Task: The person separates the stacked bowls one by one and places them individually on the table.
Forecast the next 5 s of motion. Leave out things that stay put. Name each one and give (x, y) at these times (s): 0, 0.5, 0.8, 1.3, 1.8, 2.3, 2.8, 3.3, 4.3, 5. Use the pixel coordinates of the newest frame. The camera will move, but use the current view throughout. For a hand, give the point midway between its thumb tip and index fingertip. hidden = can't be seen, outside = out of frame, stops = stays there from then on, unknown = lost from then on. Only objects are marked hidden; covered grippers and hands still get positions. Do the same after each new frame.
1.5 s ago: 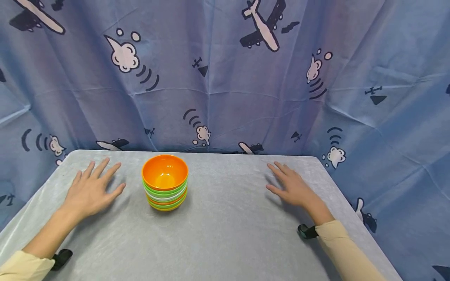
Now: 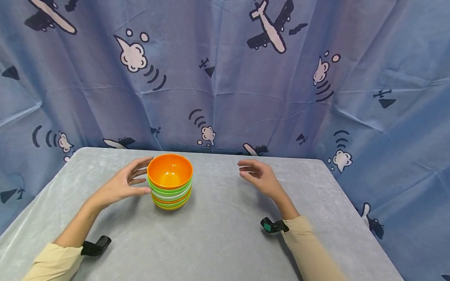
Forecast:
orange plastic bowl: (170, 171) (170, 171) (170, 171) (170, 171) (170, 171) (170, 171) (170, 171) (170, 171) (171, 169) (182, 156)
left hand: (160, 172) (170, 172) stops
right hand: (247, 168) (237, 167) (229, 169) (214, 171) (205, 170) (195, 169) (188, 168) (184, 168) (186, 165) (198, 154)

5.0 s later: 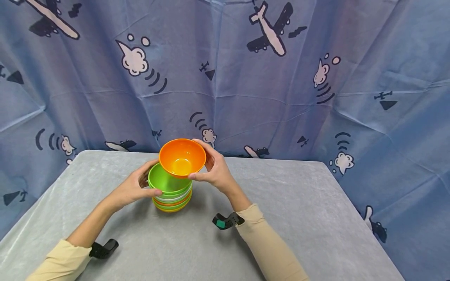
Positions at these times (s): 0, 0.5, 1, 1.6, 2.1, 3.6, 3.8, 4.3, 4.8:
orange plastic bowl: (182, 158) (193, 154) (201, 152) (208, 156) (208, 158) (210, 163) stops
right hand: (198, 156) (210, 153) (217, 152) (223, 154) (224, 157) (228, 163) (233, 163) (240, 164) (239, 165)

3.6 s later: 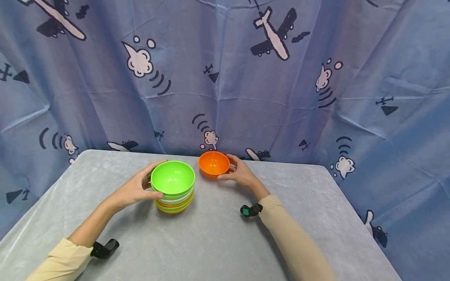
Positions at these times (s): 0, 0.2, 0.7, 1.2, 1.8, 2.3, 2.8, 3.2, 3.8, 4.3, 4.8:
right hand: (230, 165) (235, 165) (242, 166) (241, 167) (232, 170) (221, 172) (210, 173) (201, 174) (191, 175) (187, 176) (187, 176)

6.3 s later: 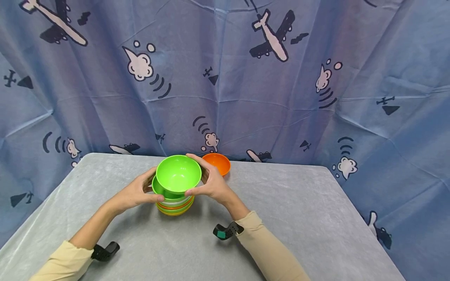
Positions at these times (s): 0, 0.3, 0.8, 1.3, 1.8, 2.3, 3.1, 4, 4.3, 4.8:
green plastic bowl: (179, 175) (182, 170) (193, 165) (204, 164) (215, 166) (227, 166) (245, 168) (256, 168) (255, 169) (252, 168)
right hand: (193, 172) (197, 168) (208, 164) (217, 163) (228, 165) (239, 166) (258, 167) (270, 167) (269, 168) (265, 168)

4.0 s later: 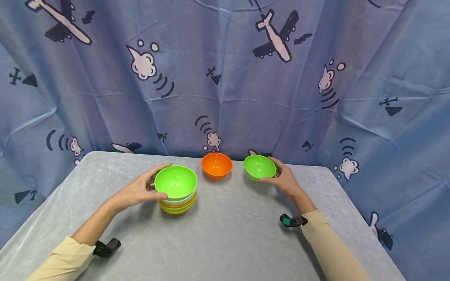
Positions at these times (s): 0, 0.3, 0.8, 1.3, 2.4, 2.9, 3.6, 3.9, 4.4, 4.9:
right hand: (272, 167) (271, 168) (267, 168) (267, 168) (281, 158) (274, 155) (246, 162) (236, 164) (219, 169) (207, 174)

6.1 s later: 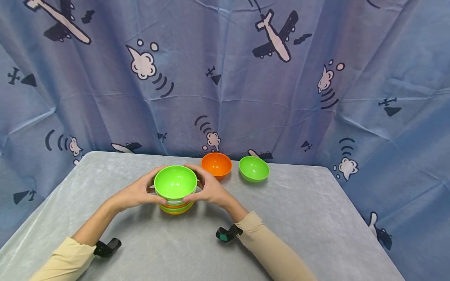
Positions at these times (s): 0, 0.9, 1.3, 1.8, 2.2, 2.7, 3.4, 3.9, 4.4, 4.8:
green plastic bowl: (175, 183) (176, 183) (176, 181) (178, 180) (183, 172) (196, 167) (219, 170) (235, 173) (249, 174) (266, 173)
right hand: (191, 181) (190, 181) (191, 179) (193, 177) (198, 170) (213, 165) (233, 169) (249, 172) (263, 174) (279, 174)

